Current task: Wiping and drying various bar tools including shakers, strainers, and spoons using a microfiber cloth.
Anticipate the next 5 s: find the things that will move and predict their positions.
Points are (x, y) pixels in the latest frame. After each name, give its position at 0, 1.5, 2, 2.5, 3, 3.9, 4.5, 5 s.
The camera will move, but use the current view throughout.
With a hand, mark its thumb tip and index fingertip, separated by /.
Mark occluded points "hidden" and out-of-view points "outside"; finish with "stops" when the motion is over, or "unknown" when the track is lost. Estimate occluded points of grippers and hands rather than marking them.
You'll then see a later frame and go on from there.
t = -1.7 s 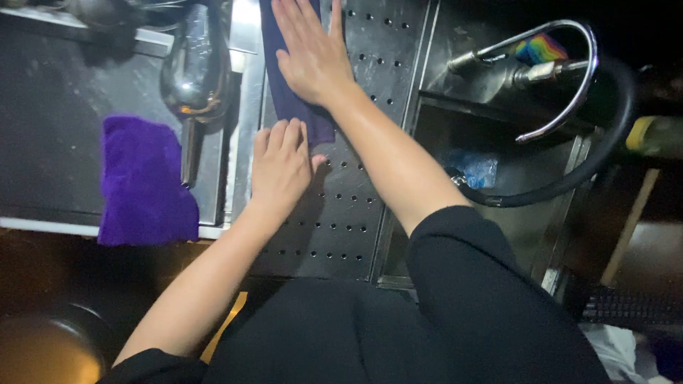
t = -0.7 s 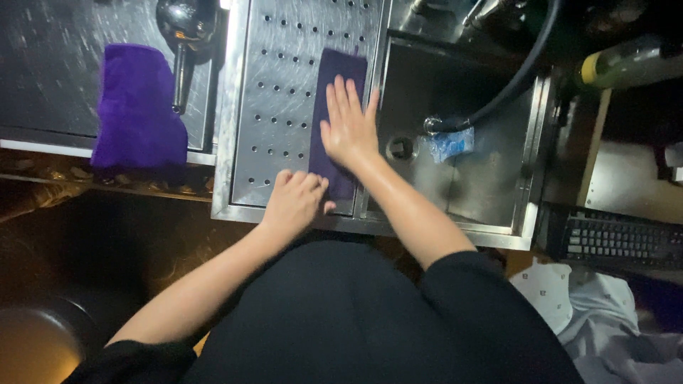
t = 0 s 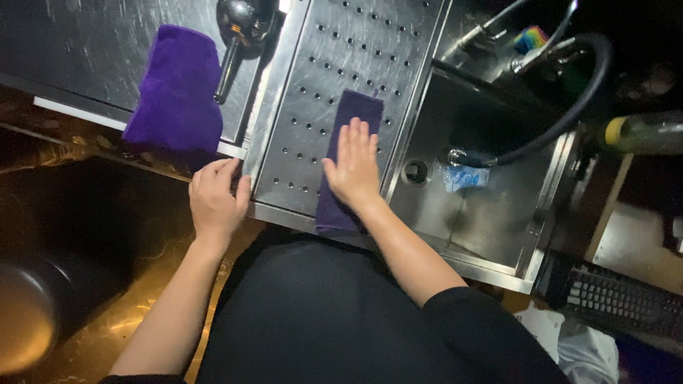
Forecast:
dark purple folded cloth: (350, 160) (378, 152) (300, 166) (292, 91) (273, 171) (391, 163) (373, 184) (301, 208)
left hand: (248, 178)/(237, 161) (236, 171)/(241, 165) (237, 169)/(242, 164) (187, 175)/(179, 150) (194, 125)/(180, 97) (290, 166)/(280, 141) (282, 159)/(273, 133) (266, 177)/(255, 150)
right hand: (325, 160)/(344, 127) (356, 152)/(380, 118) (273, 166)/(291, 128) (274, 68)/(295, 36) (248, 186)/(264, 151) (385, 152)/(407, 130) (355, 192)/(375, 165) (286, 213)/(259, 193)

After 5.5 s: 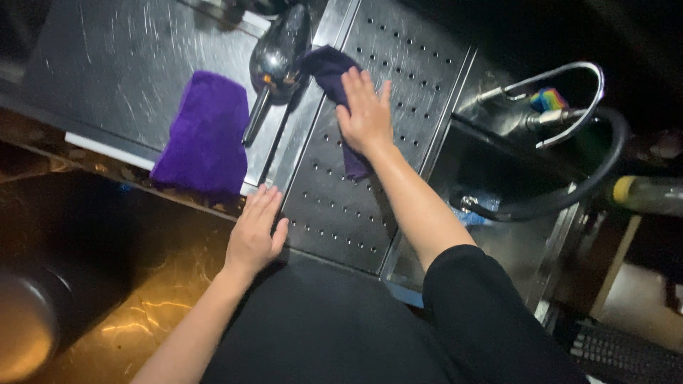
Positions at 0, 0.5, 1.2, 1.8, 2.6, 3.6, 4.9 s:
dark purple folded cloth: (346, 110) (394, 59) (353, 208) (282, 205) (385, 258) (387, 189) (340, 224)
left hand: (284, 219)/(280, 196) (301, 192)/(296, 167) (280, 235)/(278, 204) (255, 244)/(256, 217) (319, 240)/(325, 213) (287, 226)/(280, 199) (322, 238)/(306, 204)
right hand: (338, 105)/(345, 74) (390, 36)/(403, 8) (332, 215)/(341, 192) (254, 236)/(263, 206) (362, 278)/(381, 255) (347, 209)/(372, 180) (364, 257)/(370, 236)

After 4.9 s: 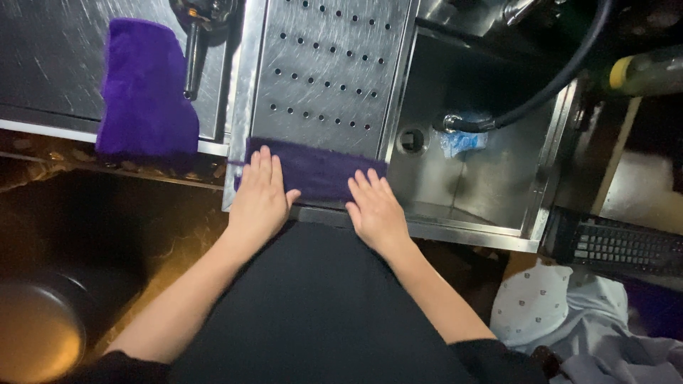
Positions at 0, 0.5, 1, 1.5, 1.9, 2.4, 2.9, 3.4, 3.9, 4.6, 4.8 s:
dark purple folded cloth: (315, 174) (339, 20) outside (320, 133) (307, 164) (256, 143) (277, 11) (289, 55) (290, 142) (354, 71) (386, 7)
left hand: (297, 191)/(274, 160) (323, 37)/outside unknown
right hand: (347, 203)/(349, 181) (373, 52)/(381, 23) outside (351, 165)/(359, 134) (327, 170)/(338, 144) (265, 146)/(257, 100) (279, 19)/outside (275, 55)/(280, 12) (271, 161)/(274, 122) (325, 93)/(338, 46) (352, 27)/outside

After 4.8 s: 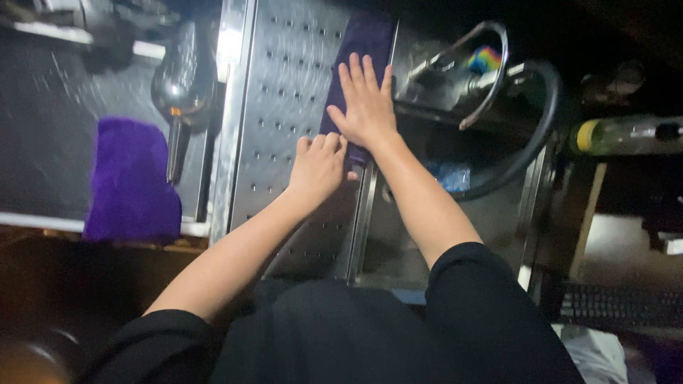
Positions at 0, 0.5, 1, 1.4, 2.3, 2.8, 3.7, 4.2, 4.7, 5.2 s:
dark purple folded cloth: (360, 89) (347, 150) (328, 229) (279, 219) (244, 60) (369, 68) (248, 208) (253, 172) (262, 168) (245, 219)
left hand: (353, 179)/(338, 145) (330, 218)/(328, 203) (318, 294)/(316, 278) (265, 289)/(266, 274) (221, 207)/(222, 186) (245, 201)/(245, 178) (240, 255)/(246, 231) (245, 249)/(244, 221) (247, 242)/(245, 223) (227, 278)/(224, 271)
right hand: (329, 107)/(342, 65) (319, 161)/(334, 124) (310, 239)/(320, 207) (260, 242)/(263, 205) (231, 85)/(231, 49) (363, 43)/(394, 23) (264, 233)/(244, 204) (250, 189)/(244, 158) (250, 190)/(251, 156) (249, 220)/(247, 193)

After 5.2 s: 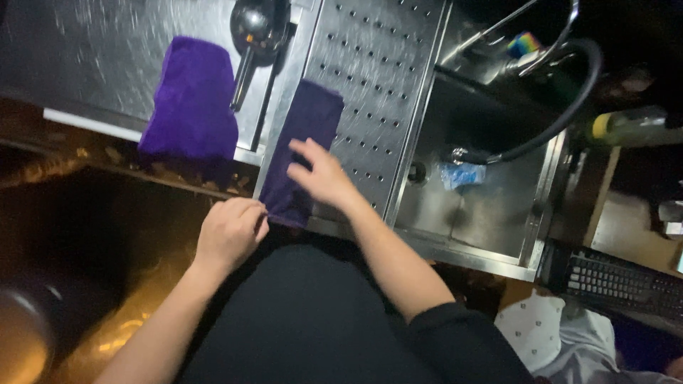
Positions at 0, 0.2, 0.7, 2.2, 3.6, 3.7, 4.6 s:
dark purple folded cloth: (302, 153) (299, 157) (294, 121) (310, 110) (319, 106) stops
crumpled blue and clear plastic wrapper: (462, 175) (462, 175) (462, 175) (462, 175) (399, 218) (402, 215) (437, 186)
left hand: (265, 219)/(262, 213) (289, 215)/(285, 193) (301, 189)/(297, 162) (305, 175)/(303, 139) (409, 206)/(402, 174) (423, 212)/(409, 171) (430, 203)/(447, 160)
right hand: (289, 168)/(289, 143) (297, 138)/(304, 110) (281, 115)/(293, 77) (379, 208)/(391, 189) (393, 208)/(391, 205) (400, 206)/(398, 206) (430, 200)/(453, 184)

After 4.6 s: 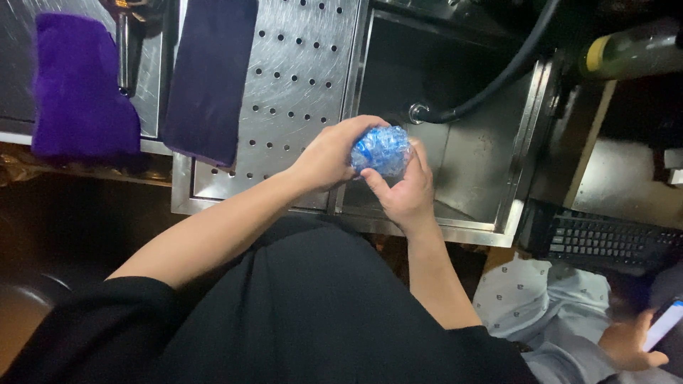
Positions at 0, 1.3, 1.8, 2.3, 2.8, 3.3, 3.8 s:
crumpled blue and clear plastic wrapper: (381, 153) (350, 127) (351, 116) (343, 121) (364, 125) (457, 118) (427, 102)
left hand: (373, 173)/(385, 121) (352, 147)/(370, 134) (354, 120)/(357, 114) (347, 111)/(365, 133) (399, 132)/(396, 138) (458, 141)/(444, 135) (430, 121)/(420, 123)
right hand: (366, 171)/(394, 150) (338, 163)/(359, 124) (366, 155)/(386, 112) (341, 152)/(356, 133) (376, 189)/(365, 182) (451, 136)/(457, 88) (451, 92)/(424, 88)

